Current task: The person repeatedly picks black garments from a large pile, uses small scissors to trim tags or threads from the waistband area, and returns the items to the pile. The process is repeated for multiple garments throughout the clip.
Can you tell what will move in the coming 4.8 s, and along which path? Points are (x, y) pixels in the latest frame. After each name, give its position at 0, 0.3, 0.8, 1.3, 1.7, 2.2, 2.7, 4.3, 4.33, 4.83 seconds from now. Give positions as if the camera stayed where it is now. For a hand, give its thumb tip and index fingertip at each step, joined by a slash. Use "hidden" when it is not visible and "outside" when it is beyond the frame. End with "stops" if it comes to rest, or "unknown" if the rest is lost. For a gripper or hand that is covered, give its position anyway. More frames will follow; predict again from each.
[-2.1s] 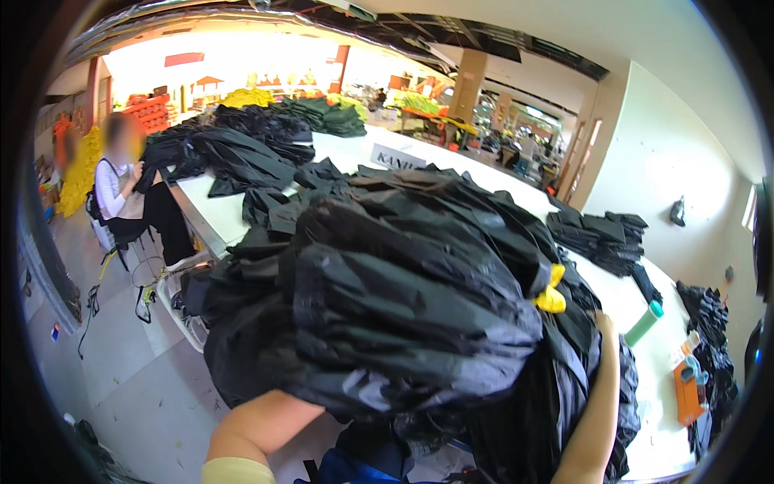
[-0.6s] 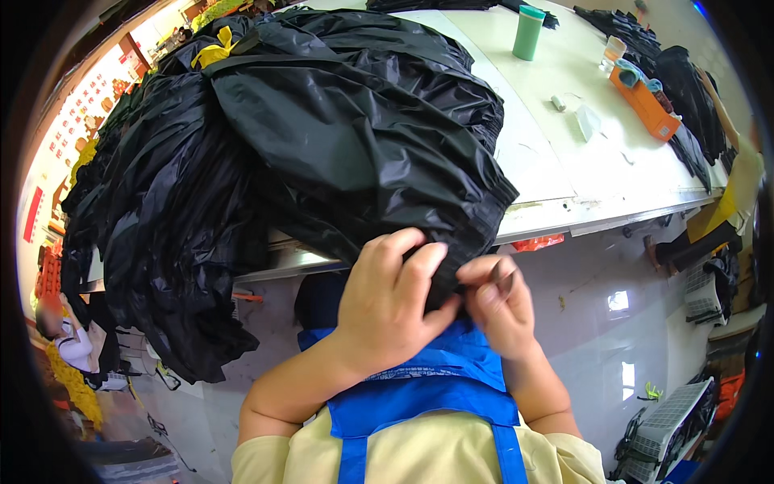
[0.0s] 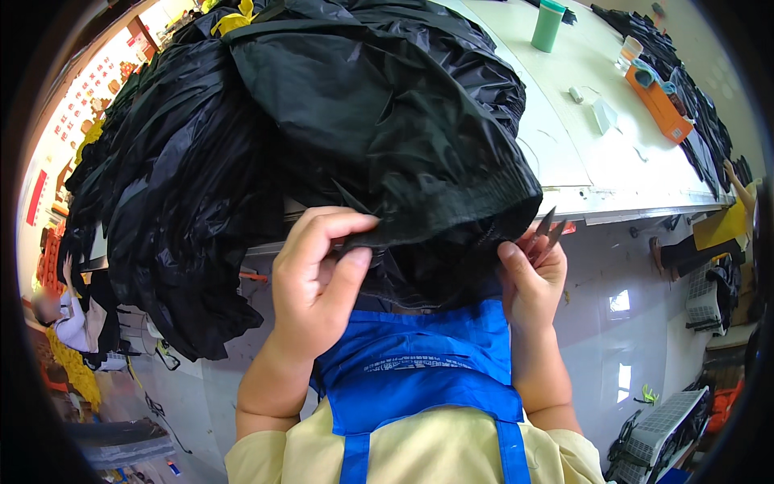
small thread snips: (544, 234) (499, 304) (445, 338) (484, 267) (437, 271) (438, 230) (425, 275) (412, 259) (410, 260) (427, 269)
black elastic-waist pants: (399, 157) (359, 162) (338, 217) (317, 225) (301, 219) (302, 205) (297, 198) (292, 191) stops
left hand: (365, 250)/(369, 226) (327, 291)/(307, 254) (279, 308)/(259, 314) (217, 297)/(200, 297) (383, 396)/(347, 327) (359, 307)/(371, 289) (353, 294)/(367, 272) (367, 309)/(374, 293) (368, 308)/(373, 294) (360, 305)/(370, 287)
right hand: (500, 249)/(512, 237) (455, 285)/(461, 273) (425, 314)/(435, 296) (458, 275)/(462, 248) (412, 280)/(412, 262) (416, 239)/(424, 245) (418, 293)/(422, 252) (410, 280)/(412, 240) (407, 280)/(409, 241) (421, 286)/(422, 247)

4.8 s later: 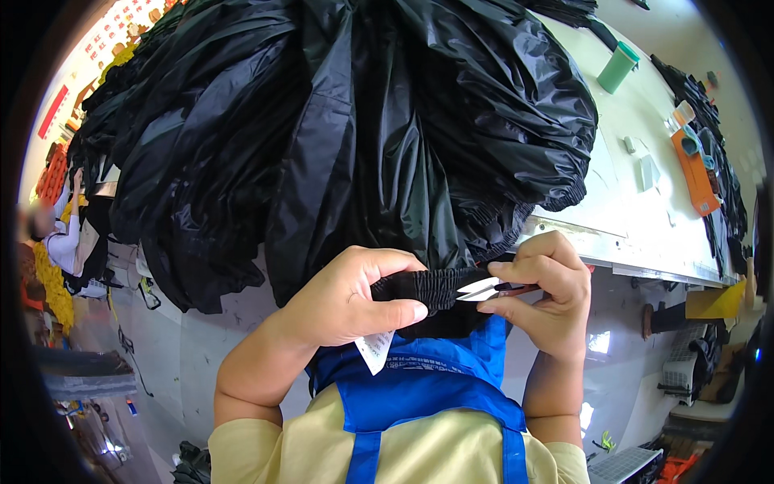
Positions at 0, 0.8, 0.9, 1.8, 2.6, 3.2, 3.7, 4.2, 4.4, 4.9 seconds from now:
small thread snips: (493, 289) (505, 309) (502, 308) (405, 128) (507, 185) (583, 152) (579, 229) (577, 227) (497, 324) (490, 316)
black elastic-waist pants: (369, 169) (363, 213) (366, 208) (376, 186) (370, 175) (447, 156) (278, 141) stops
black elastic-waist pants: (508, 109) (508, 109) (508, 109) (508, 109) (508, 109) (508, 109) (508, 109) (497, 114) (472, 151) (448, 159)
left hand: (420, 313)/(429, 295) (391, 362)/(404, 381) (417, 366)/(431, 379) (327, 138)/(332, 123) (304, 275)/(314, 210) (423, 341)/(348, 216) (172, 236)/(183, 204) (422, 202)/(415, 163) (430, 189)/(425, 151) (417, 300)/(369, 193)
right hand: (481, 304)/(496, 267) (472, 338)/(491, 270) (464, 323)/(482, 256) (400, 153)/(415, 130) (471, 188)/(453, 184) (539, 169)/(523, 166) (564, 215)/(553, 202) (546, 234)/(546, 218) (488, 304)/(479, 284) (471, 287)/(476, 261)

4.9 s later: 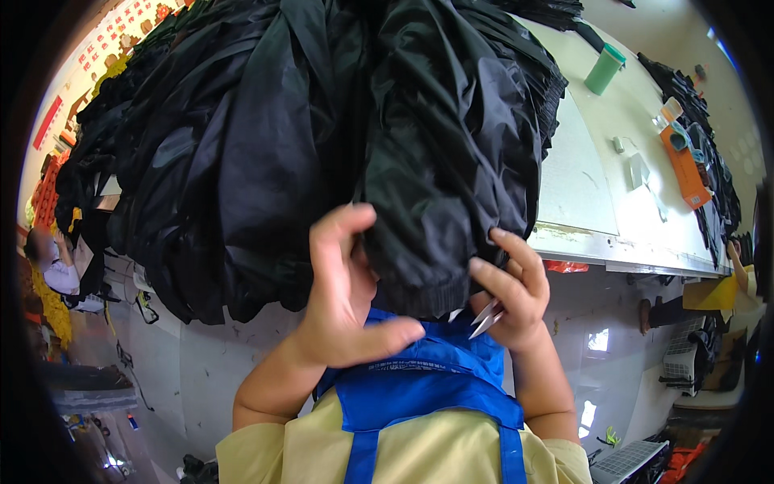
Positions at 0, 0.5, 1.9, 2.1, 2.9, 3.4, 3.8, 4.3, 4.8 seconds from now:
small thread snips: (487, 317) (556, 225) (488, 318) (472, 313) (480, 307) (460, 308) (477, 316) (464, 313) (470, 319)
black elastic-waist pants: (441, 169) (456, 162) (415, 179) (416, 181) (418, 180) (418, 184) stops
left hand: (419, 304)/(369, 205) (399, 290)/(409, 268) (359, 293)/(382, 250) (364, 299)/(387, 256) (371, 304)/(394, 262) (384, 307)/(403, 269) (381, 312)/(402, 270) (390, 311)/(412, 274) (385, 306)/(412, 270)
right hand: (468, 290)/(472, 265) (517, 235)/(518, 236) (474, 332)/(514, 297) (458, 330)/(489, 299) (465, 326)/(494, 289) (455, 323)/(482, 295) (460, 334)/(492, 300) (456, 329)/(487, 302) (458, 331)/(486, 309)

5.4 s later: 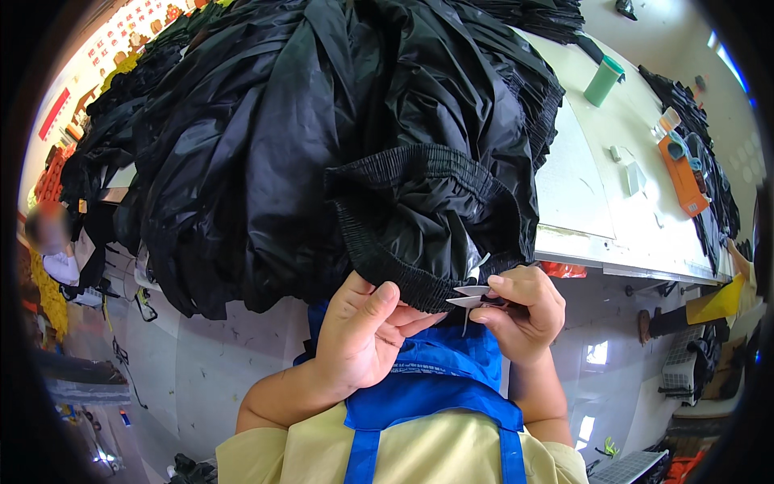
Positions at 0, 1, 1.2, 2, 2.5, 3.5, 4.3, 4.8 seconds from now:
small thread snips: (479, 298) (475, 294) (473, 294) (554, 222) (551, 261) (506, 273) (496, 261) (610, 290)
black elastic-waist pants: (429, 181) (433, 183) (432, 183) (490, 151) (470, 135) (476, 144) (481, 141) (384, 146)
left hand: (386, 285)/(408, 251) (383, 287)/(407, 255) (380, 288)/(405, 255) (432, 247)/(442, 243) (433, 248)/(455, 252) (440, 252)/(450, 265) (439, 266)/(457, 253) (188, 163)/(188, 121)
right hand: (465, 314)/(492, 284) (464, 307)/(490, 277) (462, 308)/(490, 280) (519, 219)/(512, 224) (548, 283)/(558, 238) (492, 292)/(522, 259) (482, 283)/(510, 252) (591, 267)/(579, 234)

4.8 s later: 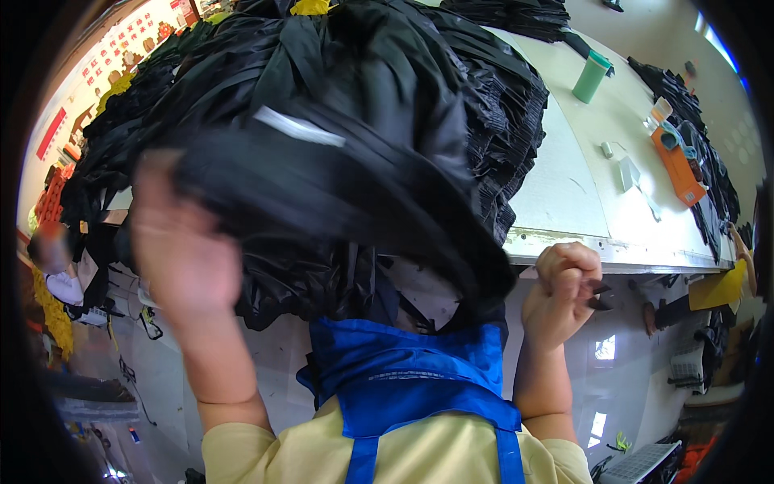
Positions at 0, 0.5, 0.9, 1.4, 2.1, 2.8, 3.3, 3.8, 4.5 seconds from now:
small thread snips: (597, 296) (504, 218) (517, 158) (541, 129) (486, 63) (428, 129) (443, 133) (474, 152) (441, 242)
black elastic-waist pants: (357, 169) (218, 104) (210, 151) (231, 167) stops
black elastic-waist pants: (490, 121) (490, 121) (490, 121) (474, 59) (419, 78) (403, 68) (408, 71) (408, 84) (378, 113)
left hand: (175, 201)/(172, 159) (325, 99)/(363, 40) (265, 180)/(250, 148) (435, 110)/(509, 82) (394, 102)/(413, 99) (393, 90)/(412, 106) (386, 93)/(412, 110) (372, 146)/(376, 123) (343, 200)/(312, 165)
right hand: (575, 274)/(563, 240) (489, 214)/(483, 202) (497, 165)/(484, 148) (515, 134)/(486, 119) (458, 76)/(453, 74) (422, 146)/(445, 118) (430, 148)/(458, 126) (457, 156)/(463, 112) (439, 209)/(445, 197)

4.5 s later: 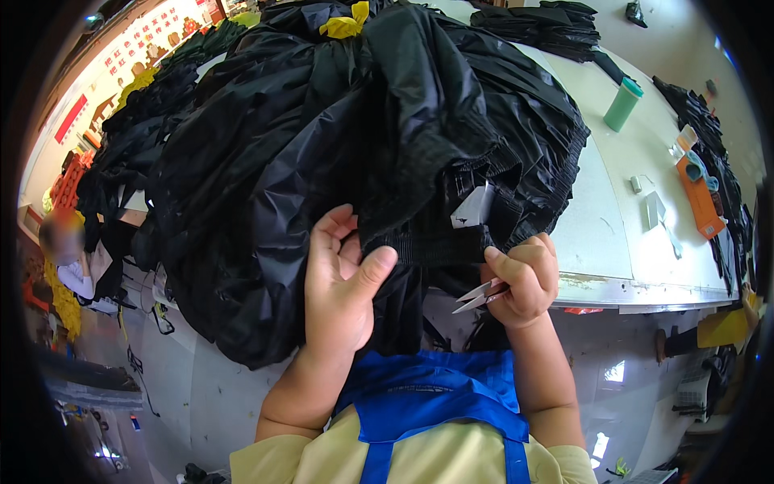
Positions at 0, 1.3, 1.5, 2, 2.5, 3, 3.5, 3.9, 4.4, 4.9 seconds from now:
small thread snips: (481, 295) (500, 253) (477, 240) (466, 247) (472, 241) (461, 240) (461, 262) (477, 261) (449, 266) (498, 174)
black elastic-waist pants: (429, 157) (413, 161) (406, 161) (406, 162) (411, 161) (410, 160) (411, 162) (413, 159) (412, 153) (415, 152)
left hand: (389, 250)/(354, 205) (355, 232)/(394, 211) (342, 231)/(390, 212) (348, 231)/(392, 219) (349, 235)/(391, 218) (352, 237)/(390, 218) (358, 241)/(380, 202) (360, 241)/(373, 199) (365, 244)/(374, 205) (381, 254)/(344, 222)
right hand: (481, 260)/(490, 253) (481, 266)/(501, 234) (465, 262)/(482, 231) (458, 267)/(472, 235) (461, 259)/(477, 233) (453, 258)/(468, 228) (455, 279)/(470, 247) (462, 282)/(476, 252) (444, 281)/(461, 253) (453, 197)/(469, 163)

